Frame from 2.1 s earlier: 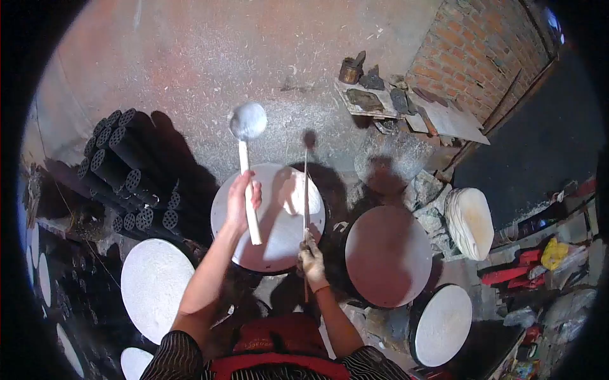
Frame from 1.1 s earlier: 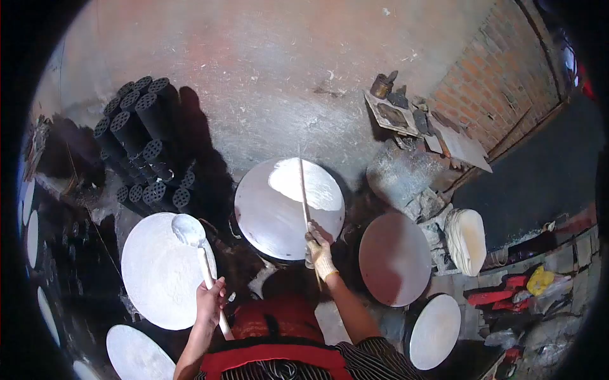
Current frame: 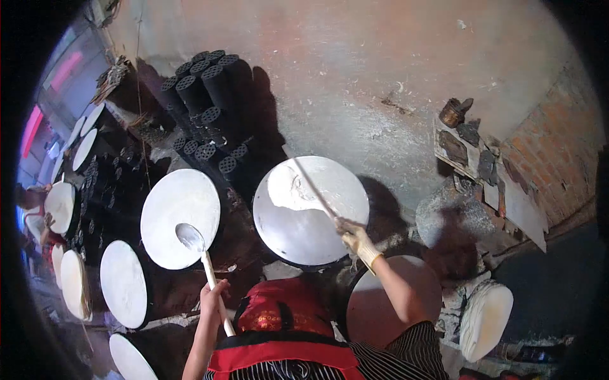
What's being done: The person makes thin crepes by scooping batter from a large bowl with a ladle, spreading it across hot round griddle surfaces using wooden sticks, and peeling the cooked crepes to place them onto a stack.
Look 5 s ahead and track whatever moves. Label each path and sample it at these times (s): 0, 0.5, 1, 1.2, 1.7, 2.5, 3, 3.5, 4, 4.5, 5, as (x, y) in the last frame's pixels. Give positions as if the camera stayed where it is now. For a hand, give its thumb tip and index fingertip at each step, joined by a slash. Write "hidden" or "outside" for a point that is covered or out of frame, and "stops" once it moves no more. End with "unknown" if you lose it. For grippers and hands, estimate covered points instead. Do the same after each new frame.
metal ladle with pale handle: (207, 266) (217, 297) (214, 287) (196, 287) (155, 305) (172, 307) (217, 312) (233, 313) (233, 306) (253, 272) (240, 286)
long flat wooden spreader stick: (324, 204) (314, 216) (313, 253) (299, 288) (258, 206) (264, 262) (307, 270) (333, 258) (324, 265) (323, 268) (324, 291)
left hand: (224, 279)/(225, 281) (235, 310)/(237, 311) (223, 306)/(225, 301) (202, 307)/(205, 301) (164, 324)/(167, 315) (179, 325)/(182, 322) (227, 331)/(228, 327) (250, 333)/(247, 327) (241, 320)/(240, 317) (258, 279)/(254, 281) (240, 285)/(243, 287)
right hand: (344, 233)/(340, 226) (345, 247)/(338, 238) (323, 290)/(325, 281) (310, 333)/(310, 323) (246, 213)/(249, 209) (257, 281)/(258, 275) (308, 290)/(307, 285) (327, 273)/(330, 264) (328, 284)/(328, 276) (321, 303)/(326, 293) (313, 304)/(316, 294)

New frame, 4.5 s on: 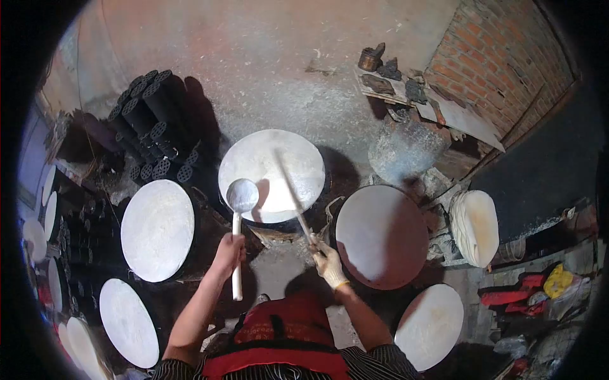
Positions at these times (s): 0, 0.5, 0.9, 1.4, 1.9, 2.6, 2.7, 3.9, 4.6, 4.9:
metal ladle with pale handle: (237, 230) (229, 235) (199, 261) (405, 271) (424, 230) (362, 241) (348, 252) (321, 332) (333, 353) (335, 342)
long flat wooden spreader stick: (299, 211) (307, 227) (288, 255) (404, 300) (430, 270) (400, 254) (400, 258) (414, 264) (405, 259) (421, 287)
left hand: (244, 235)/(241, 239) (228, 235)/(232, 236) (203, 265)/(200, 266) (407, 270)/(406, 270) (417, 233)/(419, 230) (359, 247)/(362, 253) (345, 256)/(349, 260) (328, 331)/(332, 335) (336, 352)/(339, 354) (338, 340)/(341, 343)
right hand: (310, 245)/(311, 234) (302, 244)/(302, 234) (299, 306)/(299, 294) (395, 319)/(385, 314) (407, 291)/(415, 283) (393, 263)/(394, 259) (397, 268)/(396, 265) (427, 290)/(424, 279) (420, 285)/(416, 281) (422, 312)/(422, 304)

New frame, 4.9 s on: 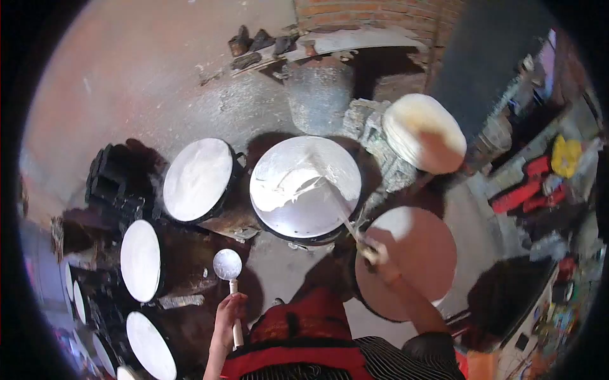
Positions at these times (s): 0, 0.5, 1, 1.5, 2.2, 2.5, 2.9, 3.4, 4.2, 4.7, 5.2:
metal ladle with pale handle: (234, 293) (190, 290) (167, 307) (183, 307) (231, 301) (244, 303) (229, 290) (229, 286) (245, 225) (209, 274) (297, 338)
long flat wooden spreader stick: (344, 218) (307, 230) (251, 208) (271, 250) (313, 228) (343, 200) (315, 224) (311, 228) (283, 243) (320, 254) (459, 248)
left hand: (237, 291)/(243, 294) (193, 294)/(197, 302) (172, 311)/(176, 323) (188, 310)/(192, 318) (237, 307)/(244, 314) (251, 310)/(258, 317) (227, 296)/(238, 297) (227, 290)/(234, 294) (254, 217)/(256, 218) (212, 278)/(210, 280) (293, 336)/(300, 337)
right hand: (360, 246)/(358, 237) (290, 282)/(296, 272) (237, 219)/(237, 216) (267, 248)/(267, 245) (324, 259)/(319, 258) (335, 211)/(341, 211) (305, 246)/(311, 236) (309, 245)/(309, 239) (283, 276)/(283, 268) (312, 285)/(321, 273) (461, 265)/(461, 262)

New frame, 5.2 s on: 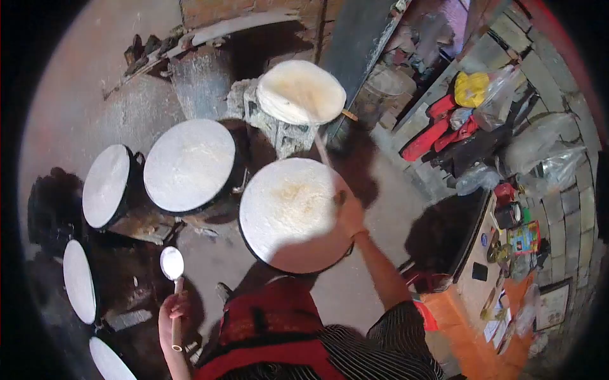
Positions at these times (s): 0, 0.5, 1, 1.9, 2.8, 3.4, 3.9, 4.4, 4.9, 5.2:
metal ladle with pale handle: (177, 292) (214, 303) (212, 304) (191, 330) (200, 321) (200, 318) (216, 306) (221, 284) (169, 216) (165, 204)
long flat wooden spreader stick: (331, 176) (347, 152) (173, 308) (181, 338) (189, 333) (191, 329) (207, 318) (212, 299) (157, 235) (155, 224)
thin round cooked crepe: (297, 215) (297, 215) (297, 215) (297, 215) (297, 215) (296, 216) (304, 204) (323, 112) (305, 74) (298, 83)
left hand: (174, 290)/(179, 289) (209, 305)/(219, 300) (213, 303)/(219, 310) (191, 333)/(199, 330) (200, 324)/(208, 321) (199, 320)/(208, 316) (218, 309)/(224, 305) (220, 287)/(228, 285) (167, 222)/(173, 222) (164, 211)/(170, 211)
right hand: (339, 191)/(340, 190) (358, 177)/(358, 175) (225, 312)/(222, 304) (267, 266)/(266, 254) (260, 265)/(264, 257) (260, 266)/(268, 247) (313, 201)/(318, 198) (338, 57)/(342, 54) (338, 83)/(338, 81) (318, 98)/(317, 98)

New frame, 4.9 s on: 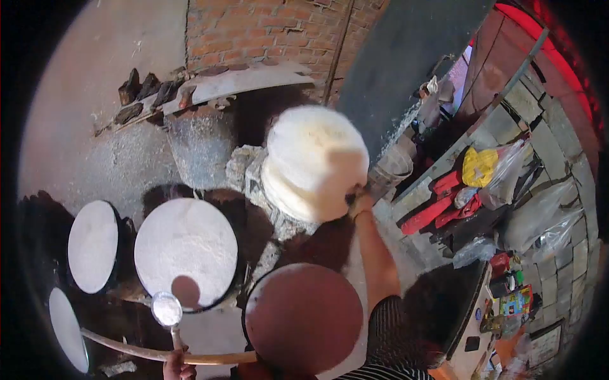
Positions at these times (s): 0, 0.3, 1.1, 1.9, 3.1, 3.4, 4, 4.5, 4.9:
metal ladle with pale handle: (176, 337) (169, 323) outside outside outside hidden hidden hidden hidden
long flat wooden spreader stick: (167, 356) (162, 345) outside outside hidden hidden hidden hidden outside
thin round cooked crepe: (317, 161) (310, 177) stops
left hand: (174, 344)/(182, 344) (169, 331)/(176, 332) outside outside outside unknown
right hand: (355, 183)/(355, 180) (334, 204)/(332, 203) outside outside unknown

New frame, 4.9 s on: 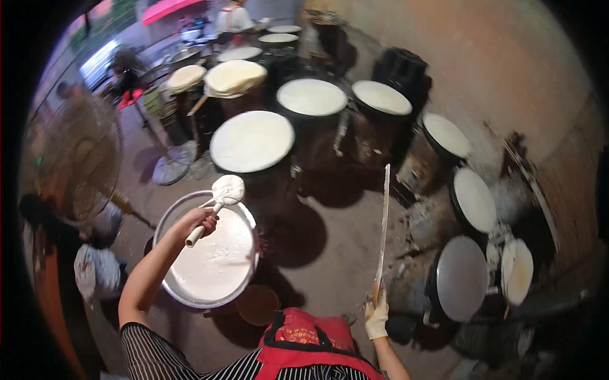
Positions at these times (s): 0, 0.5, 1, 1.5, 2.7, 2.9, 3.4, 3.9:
metal ladle with pale handle: (214, 209) (477, 241) (503, 292) (507, 275) (474, 246) (487, 246) (442, 268) (447, 285)
long flat wooden spreader stick: (383, 242) (472, 292) (486, 325) (469, 317) (475, 285) (478, 306) (478, 305) (483, 298)
left hand: (214, 207)/(218, 214) (473, 243)/(468, 245) (497, 296)/(498, 290) (498, 273)/(503, 272) (475, 246)/(475, 250) (485, 245)/(485, 251) (441, 271)/(441, 274) (447, 284)/(448, 288)
right hand: (372, 294)/(382, 282) (455, 335)/(454, 329) (472, 342)/(477, 336) (456, 317)/(461, 319) (470, 288)/(472, 287) (469, 308)/(473, 306) (472, 315)/(474, 311) (476, 319)/(479, 308)

